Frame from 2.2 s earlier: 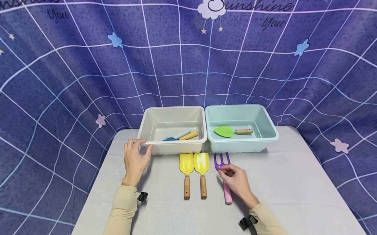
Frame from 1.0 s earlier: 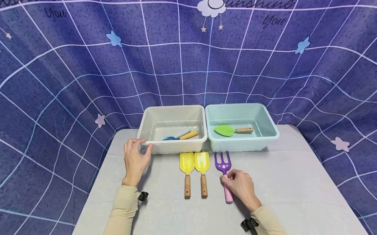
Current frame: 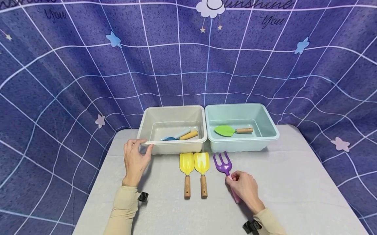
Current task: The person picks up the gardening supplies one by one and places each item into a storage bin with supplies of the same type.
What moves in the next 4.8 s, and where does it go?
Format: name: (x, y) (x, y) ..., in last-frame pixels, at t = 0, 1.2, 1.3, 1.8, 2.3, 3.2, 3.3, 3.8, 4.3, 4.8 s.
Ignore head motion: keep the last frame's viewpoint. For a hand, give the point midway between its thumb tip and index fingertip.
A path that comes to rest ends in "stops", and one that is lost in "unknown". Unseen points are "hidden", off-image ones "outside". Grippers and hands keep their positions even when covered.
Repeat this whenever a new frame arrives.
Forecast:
purple garden fork with pink handle: (228, 174) (230, 172) (230, 171) (230, 171) (230, 170) (231, 170) (231, 171) (231, 168) (232, 165) (232, 163)
right hand: (225, 179) (229, 175) (229, 175) (229, 174) (230, 174) (231, 174) (231, 175) (231, 172) (231, 169) (231, 168)

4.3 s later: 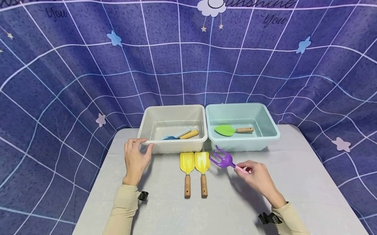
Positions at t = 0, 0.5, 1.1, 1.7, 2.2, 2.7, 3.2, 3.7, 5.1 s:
purple garden fork with pink handle: (232, 164) (232, 163) (231, 162) (231, 161) (230, 159) (229, 157) (227, 155) (226, 151) (216, 142)
right hand: (231, 168) (231, 167) (231, 167) (232, 166) (231, 164) (230, 161) (228, 158) (226, 156) (218, 146)

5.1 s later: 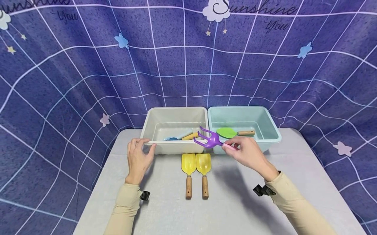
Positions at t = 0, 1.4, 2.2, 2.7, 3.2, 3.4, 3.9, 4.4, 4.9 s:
purple garden fork with pink handle: (219, 143) (210, 135) (205, 130) (201, 126) (198, 125) (197, 124) (194, 122) (191, 123) (187, 124)
right hand: (220, 147) (211, 139) (205, 132) (201, 129) (197, 127) (196, 127) (193, 126) (190, 126) (186, 127)

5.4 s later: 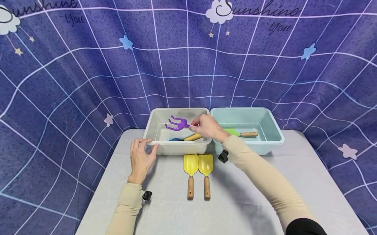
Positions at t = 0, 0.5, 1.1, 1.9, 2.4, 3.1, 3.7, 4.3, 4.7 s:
purple garden fork with pink handle: (187, 125) (185, 127) (183, 128) (181, 129) (180, 130) (180, 130) (180, 139) stops
right hand: (186, 128) (184, 129) (182, 131) (180, 131) (179, 132) (178, 132) (179, 130) stops

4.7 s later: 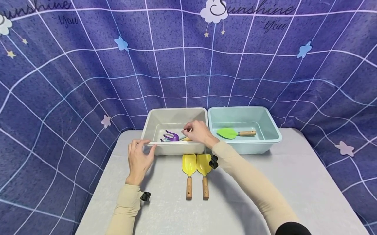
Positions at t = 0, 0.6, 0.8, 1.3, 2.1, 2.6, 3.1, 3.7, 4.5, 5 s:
left hand: (149, 144) (149, 144) (149, 143) (151, 143) (156, 143) (163, 142) (171, 143) (181, 145) (198, 144) (208, 144)
right hand: (179, 131) (182, 131) (184, 131) (190, 133) (198, 146) (204, 158) (206, 168) (205, 175) (198, 182) (193, 184)

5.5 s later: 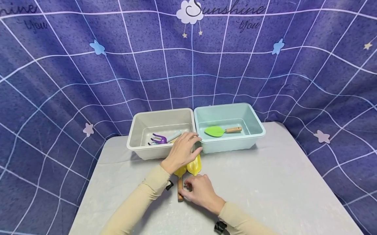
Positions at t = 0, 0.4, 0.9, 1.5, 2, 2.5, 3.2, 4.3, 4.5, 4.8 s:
yellow shovel with wooden handle: (180, 177) (179, 177) (178, 179) (180, 179) (184, 181) (188, 181) (195, 178) (208, 176) (210, 176) (214, 175)
left hand: (197, 144) (198, 144) (197, 144) (199, 143) (199, 142) (200, 141) (200, 140) (202, 141) stops
right hand: (178, 189) (176, 193) (184, 190) (186, 187) (189, 184) (193, 182) (201, 181) (216, 179) (218, 179) (221, 179)

